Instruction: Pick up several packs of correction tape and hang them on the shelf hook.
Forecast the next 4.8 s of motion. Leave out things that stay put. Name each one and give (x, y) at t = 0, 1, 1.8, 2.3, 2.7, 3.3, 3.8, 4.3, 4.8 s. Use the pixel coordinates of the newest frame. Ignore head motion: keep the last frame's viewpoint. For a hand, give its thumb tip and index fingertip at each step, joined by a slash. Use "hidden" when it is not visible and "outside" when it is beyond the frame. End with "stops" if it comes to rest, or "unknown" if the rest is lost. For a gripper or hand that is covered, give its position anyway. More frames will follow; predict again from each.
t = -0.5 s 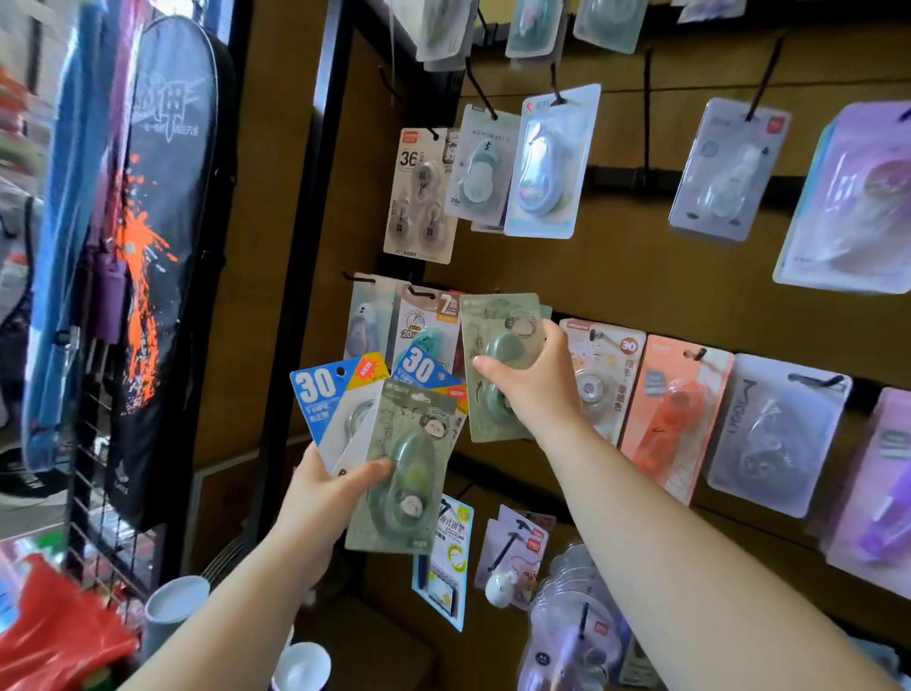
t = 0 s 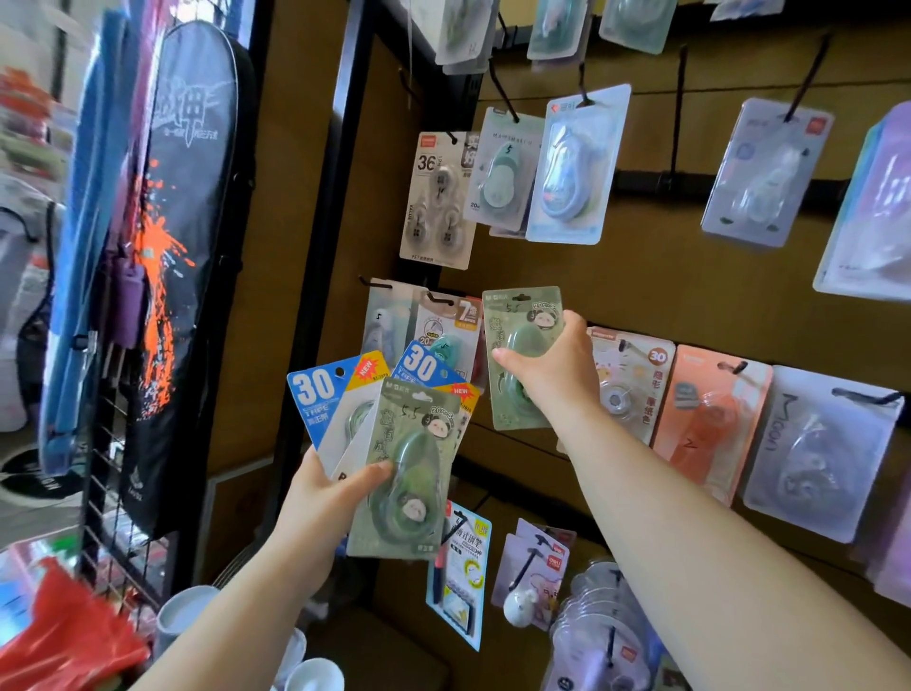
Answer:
green correction tape pack: (524, 358) (524, 361) (556, 335) (556, 335) (556, 335) hidden hidden hidden hidden
green correction tape pack: (406, 472) (398, 453) (502, 469) (557, 471) (549, 412) (515, 354) (520, 364) (561, 356) (561, 356)
blue-and-white '30' correction tape pack: (421, 380) (427, 375) (489, 358) (461, 420) (431, 453) (406, 463) (406, 462) (408, 451) (494, 430)
blue-and-white '30' correction tape pack: (346, 425) (352, 415) (402, 411) (396, 412) (374, 417) (365, 415) (360, 414) (357, 407) (422, 384)
left hand: (392, 462)/(378, 431) (391, 456)/(380, 426) (455, 452)/(437, 413) (448, 446)/(432, 421) (416, 459)/(387, 424) (388, 467)/(368, 435) (384, 462)/(361, 433) (381, 455)/(361, 423) (447, 441)/(426, 407)
right hand: (495, 343)/(559, 305) (501, 361)/(566, 321) (505, 443)/(513, 454) (545, 433)/(542, 445) (565, 389)/(557, 397) (553, 343)/(546, 346) (554, 352)/(546, 363) (532, 412)/(538, 416) (512, 457)/(516, 472)

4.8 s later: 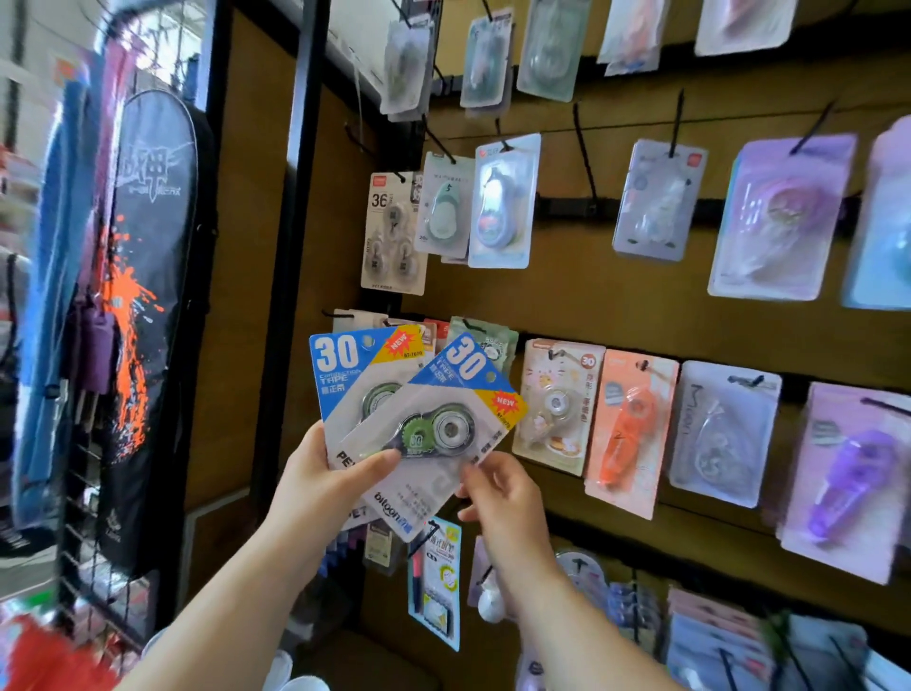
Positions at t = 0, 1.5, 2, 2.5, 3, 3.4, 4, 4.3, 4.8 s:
blue-and-white '30' correction tape pack: (430, 435) (592, 183) (572, 185) (572, 210) (583, 212) (583, 257) (583, 257) (583, 257) hidden
blue-and-white '30' correction tape pack: (370, 402) (464, 318) (449, 306) (442, 310) (465, 303) (515, 252) (570, 178) (569, 192) (574, 218)
left hand: (396, 448)/(374, 420) (468, 353)/(456, 306) (453, 342)/(443, 294) (444, 346)/(436, 298) (466, 340)/(461, 293) (509, 283)/(500, 253) (553, 199)/(529, 194) (551, 215)/(526, 210) (561, 338)/(575, 333)
right hand: (456, 459)/(458, 471) (650, 154)/(640, 169) (624, 155)/(617, 167) (616, 190)/(621, 194) (588, 209)/(595, 207) (543, 232)/(544, 235) (613, 146)/(604, 159) (613, 164)/(605, 177) (611, 199)/(605, 208)

